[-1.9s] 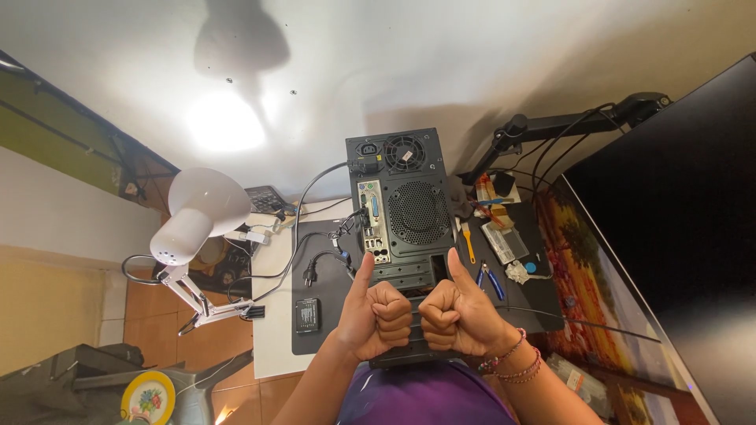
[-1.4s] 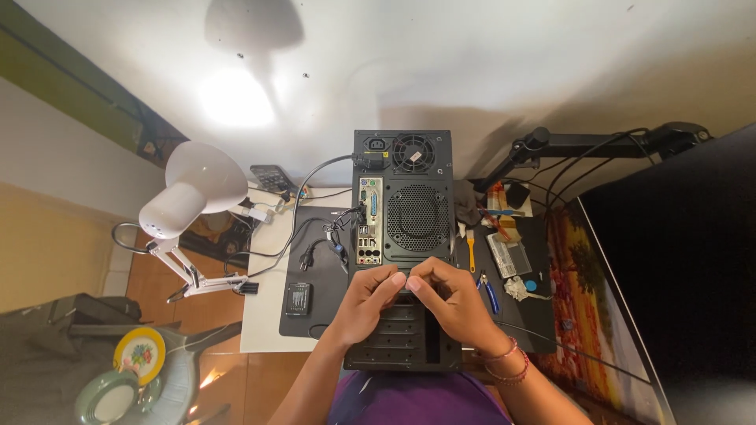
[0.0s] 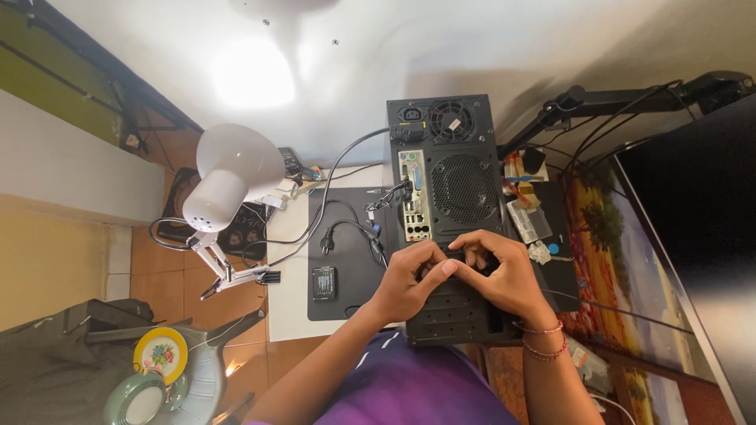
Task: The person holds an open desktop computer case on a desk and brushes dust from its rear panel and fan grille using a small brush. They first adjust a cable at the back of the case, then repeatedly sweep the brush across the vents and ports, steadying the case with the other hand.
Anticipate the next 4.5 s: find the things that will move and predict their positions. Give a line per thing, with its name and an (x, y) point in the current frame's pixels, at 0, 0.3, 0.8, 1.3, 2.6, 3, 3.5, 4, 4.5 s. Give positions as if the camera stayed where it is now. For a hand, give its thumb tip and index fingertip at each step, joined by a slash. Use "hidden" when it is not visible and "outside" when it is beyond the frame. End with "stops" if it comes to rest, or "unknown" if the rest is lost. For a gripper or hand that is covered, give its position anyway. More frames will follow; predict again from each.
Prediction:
small black video adapter with thin cable: (384, 201) (384, 201) (384, 201) (384, 201) (384, 201) (384, 201) (384, 201) (374, 213) (373, 210)
left hand: (452, 264)/(441, 271) (425, 281)/(417, 281) (344, 251)/(345, 261) (379, 271)/(378, 269) (448, 202)/(450, 195) (407, 223)/(400, 192) (400, 220)/(389, 195) (392, 194)/(396, 190) (393, 191)/(397, 189)
right hand: (452, 265)/(456, 248) (438, 272)/(443, 260) (422, 265)/(427, 261) (416, 261)/(422, 257) (488, 257)/(487, 244) (445, 231)/(442, 221) (406, 214)/(402, 195) (390, 220)/(405, 196) (389, 216)/(407, 199)

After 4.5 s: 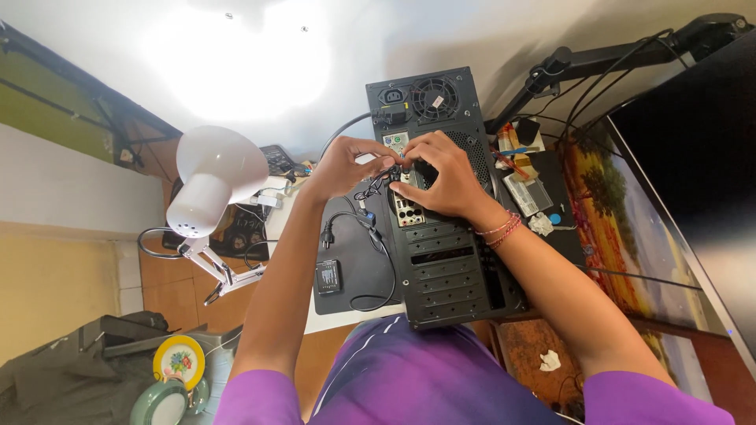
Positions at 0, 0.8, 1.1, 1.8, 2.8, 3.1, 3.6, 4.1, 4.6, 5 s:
large black monitor: (697, 177) (697, 177) (697, 177) (697, 177) (697, 177) outside outside (723, 195) (674, 196) (644, 210)
small black video adapter with thin cable: (378, 185) (384, 179) (390, 170) (491, 166) stops
left hand: (395, 163)/(399, 161) (389, 164)/(394, 160) (389, 177)/(393, 167) (569, 262)/(584, 240) outside outside outside outside outside outside
right hand: (395, 187)/(409, 167) (398, 181)/(404, 155) (400, 180)/(403, 154) (564, 247)/(563, 242) outside outside outside outside outside outside

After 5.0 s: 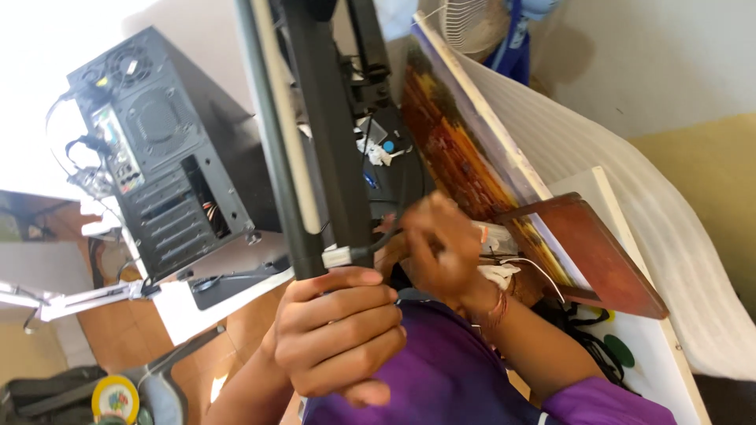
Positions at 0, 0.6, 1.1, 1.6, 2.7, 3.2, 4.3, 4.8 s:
large black monitor: (313, 130) (307, 140) (303, 144) (292, 144) (361, 131) (446, 120) (515, 83) (520, 64)
black HDMI cable: (254, 275) (254, 275) (224, 286) (360, 242) (314, 231) (352, 207) (348, 166) outside
left hand: (392, 389)/(396, 324) (375, 352)/(363, 338) (375, 344)/(369, 334) (381, 299)/(358, 339) (458, 290)/(447, 310) (640, 269)/(616, 268) (561, 197)/(565, 196) (318, 204)/(296, 173)
right hand: (408, 229)/(398, 224) (430, 235)/(418, 229) (377, 218)/(372, 215) (373, 226)/(368, 231) (393, 221)/(385, 214) (408, 225)/(401, 212) (404, 155)/(406, 149) (326, 187)/(319, 172)

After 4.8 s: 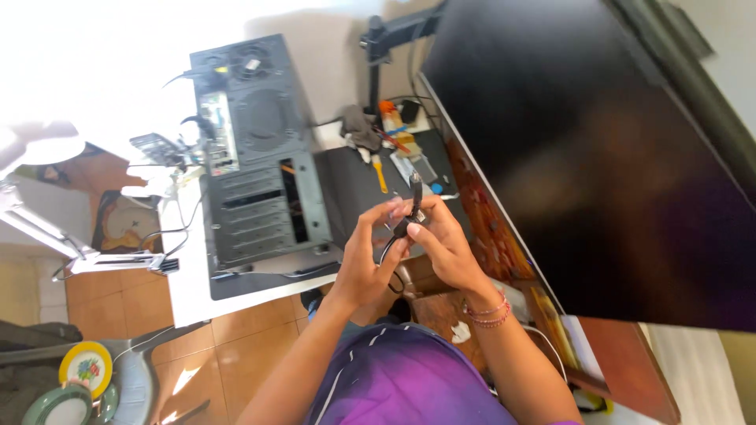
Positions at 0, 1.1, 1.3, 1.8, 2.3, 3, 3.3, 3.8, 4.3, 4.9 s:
black HDMI cable: (393, 242) (105, 173) (104, 167) (50, 129) (64, 132) (64, 137) (108, 126) (198, 106) (237, 106) (192, 95)
left hand: (402, 242)/(390, 206) (209, 213)/(210, 224) (197, 212)/(204, 224) (148, 156)/(155, 154) (178, 168)/(186, 176) (205, 168)/(202, 159) (244, 169)/(238, 147) (257, 163)/(252, 143) (258, 148)/(260, 134) (243, 156)/(237, 144)
right hand: (413, 227)/(410, 211) (228, 170)/(233, 144) (229, 167)/(235, 145) (227, 165)/(234, 152) (236, 140)/(232, 123) (246, 146)/(248, 125) (264, 152)/(264, 129) (347, 112)/(345, 100) (354, 126)/(350, 119) (306, 127)/(300, 118)

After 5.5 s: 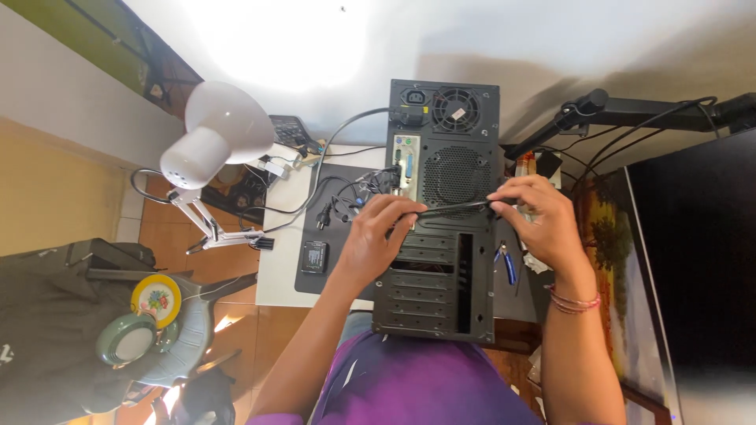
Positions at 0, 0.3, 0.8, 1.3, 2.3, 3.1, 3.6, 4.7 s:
black HDMI cable: (455, 208) (408, 209) (335, 208) (275, 210) stops
small black video adapter with thin cable: (369, 187) (369, 187) (369, 187) (363, 185) (363, 197) (348, 193) (339, 195) (340, 197)
left hand: (415, 219)/(419, 208) (420, 218)/(425, 211) (343, 190)/(347, 181) (356, 191)/(363, 164) (354, 214)/(357, 217) (342, 200)/(346, 208) stops
right hand: (495, 207)/(494, 194) (442, 222)/(441, 206) (434, 203)/(437, 193) (392, 189)/(389, 149) (353, 187)/(345, 167) (346, 201)/(346, 193) stops

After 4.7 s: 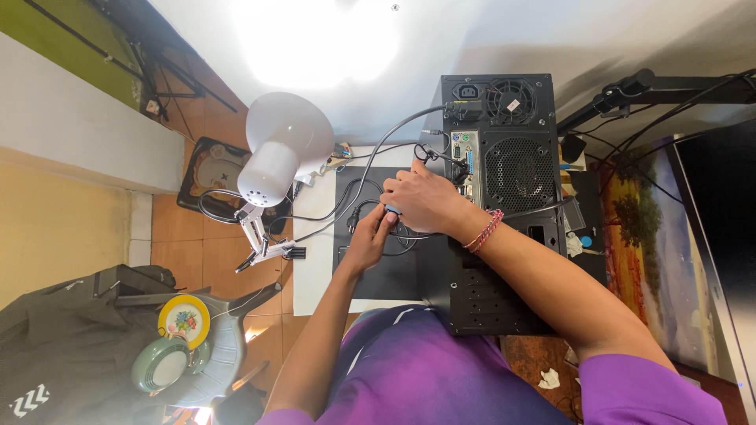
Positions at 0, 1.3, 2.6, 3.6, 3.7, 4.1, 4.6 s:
black HDMI cable: (419, 237) (416, 240) (478, 218) (583, 235) (607, 234) (566, 226) (548, 240)
small black video adapter with thin cable: (393, 208) (393, 205) (413, 197) stops
left hand: (393, 214)/(396, 216) (388, 226)/(396, 226) (392, 209)/(382, 225) (568, 252)/(554, 222) (569, 235)/(563, 223) (507, 226)/(495, 229) (483, 238)/(471, 241)
right hand: (399, 212)/(398, 206) (407, 211)/(402, 206) (564, 210)/(569, 220) (561, 238)/(566, 228) (564, 242)/(570, 224) (567, 228)/(567, 217) (553, 245)/(549, 225)

